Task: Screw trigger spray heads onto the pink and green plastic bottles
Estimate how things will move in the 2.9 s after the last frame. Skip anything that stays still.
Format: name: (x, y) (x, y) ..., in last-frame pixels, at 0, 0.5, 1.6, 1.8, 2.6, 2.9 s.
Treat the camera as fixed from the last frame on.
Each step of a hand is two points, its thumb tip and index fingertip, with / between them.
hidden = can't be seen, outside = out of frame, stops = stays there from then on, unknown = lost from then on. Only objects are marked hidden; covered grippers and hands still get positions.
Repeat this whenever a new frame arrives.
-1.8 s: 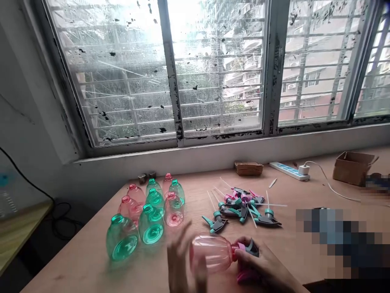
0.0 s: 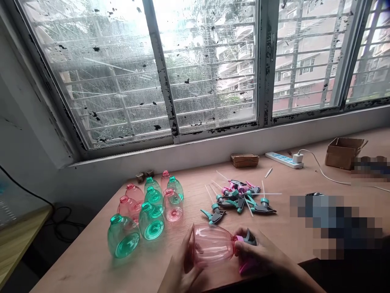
left hand: (204, 261)/(194, 226) (208, 269)/(193, 225) (203, 253)/(198, 244) (203, 257)/(196, 250) (201, 253)/(202, 242) (198, 252)/(200, 242)
right hand: (235, 243)/(235, 246) (236, 246)/(236, 245) (235, 246)/(238, 244) (235, 244)/(238, 243) (238, 238)/(239, 236) (238, 238)/(239, 237)

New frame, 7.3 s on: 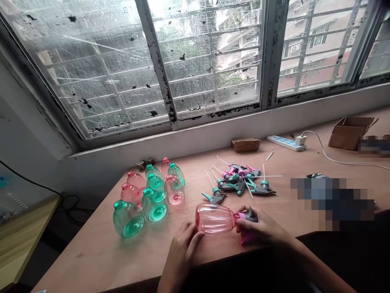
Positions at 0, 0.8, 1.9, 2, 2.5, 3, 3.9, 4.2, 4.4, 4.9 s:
left hand: (202, 231)/(206, 229) (201, 234)/(198, 219) (210, 239)/(196, 206) (209, 238)/(196, 206) (205, 234)/(196, 209) (207, 237)/(197, 208) (205, 235)/(196, 208) (207, 237)/(195, 207) (205, 234)/(194, 208) (208, 239)/(194, 207)

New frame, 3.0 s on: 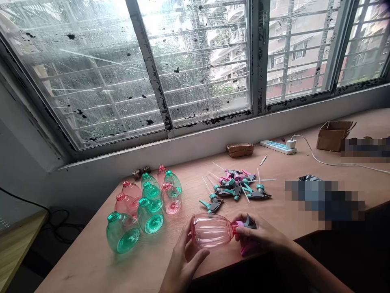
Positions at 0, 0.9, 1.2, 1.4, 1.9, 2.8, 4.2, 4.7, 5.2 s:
left hand: (205, 247)/(195, 217) (204, 245)/(194, 217) (206, 248)/(192, 216) (203, 245)/(192, 217) (207, 249)/(192, 216) (207, 250)/(193, 217) (199, 241)/(189, 218) (200, 244)/(193, 218) (202, 249)/(188, 217)
right hand: (237, 229)/(234, 227) (236, 230)/(235, 227) (236, 232)/(234, 228) (236, 231)/(235, 228) (236, 229)/(235, 227) (237, 222)/(239, 228) stops

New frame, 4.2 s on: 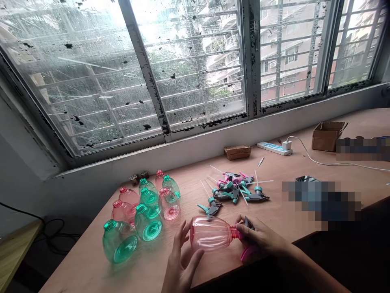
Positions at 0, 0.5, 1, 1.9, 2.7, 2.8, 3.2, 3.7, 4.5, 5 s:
left hand: (198, 248)/(188, 224) (199, 251)/(191, 224) (201, 256)/(187, 222) (202, 256)/(190, 225) (200, 247)/(192, 222) (199, 248)/(192, 223) (198, 245)/(194, 226) (198, 250)/(192, 225) stops

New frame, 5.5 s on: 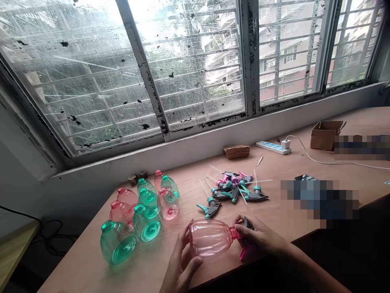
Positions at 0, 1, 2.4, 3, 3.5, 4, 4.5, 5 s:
left hand: (198, 255)/(191, 223) (200, 255)/(190, 223) (208, 266)/(190, 223) (204, 259)/(190, 223) (205, 261)/(190, 223) (206, 263)/(190, 223) (207, 264)/(190, 223) (207, 266)/(191, 224)

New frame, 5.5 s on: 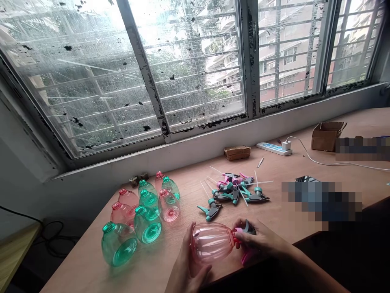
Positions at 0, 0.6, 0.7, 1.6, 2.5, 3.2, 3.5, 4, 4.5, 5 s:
left hand: (207, 262)/(192, 226) (211, 268)/(193, 223) (207, 261)/(191, 223) (209, 270)/(191, 224) (204, 264)/(191, 224) (207, 261)/(191, 224) stops

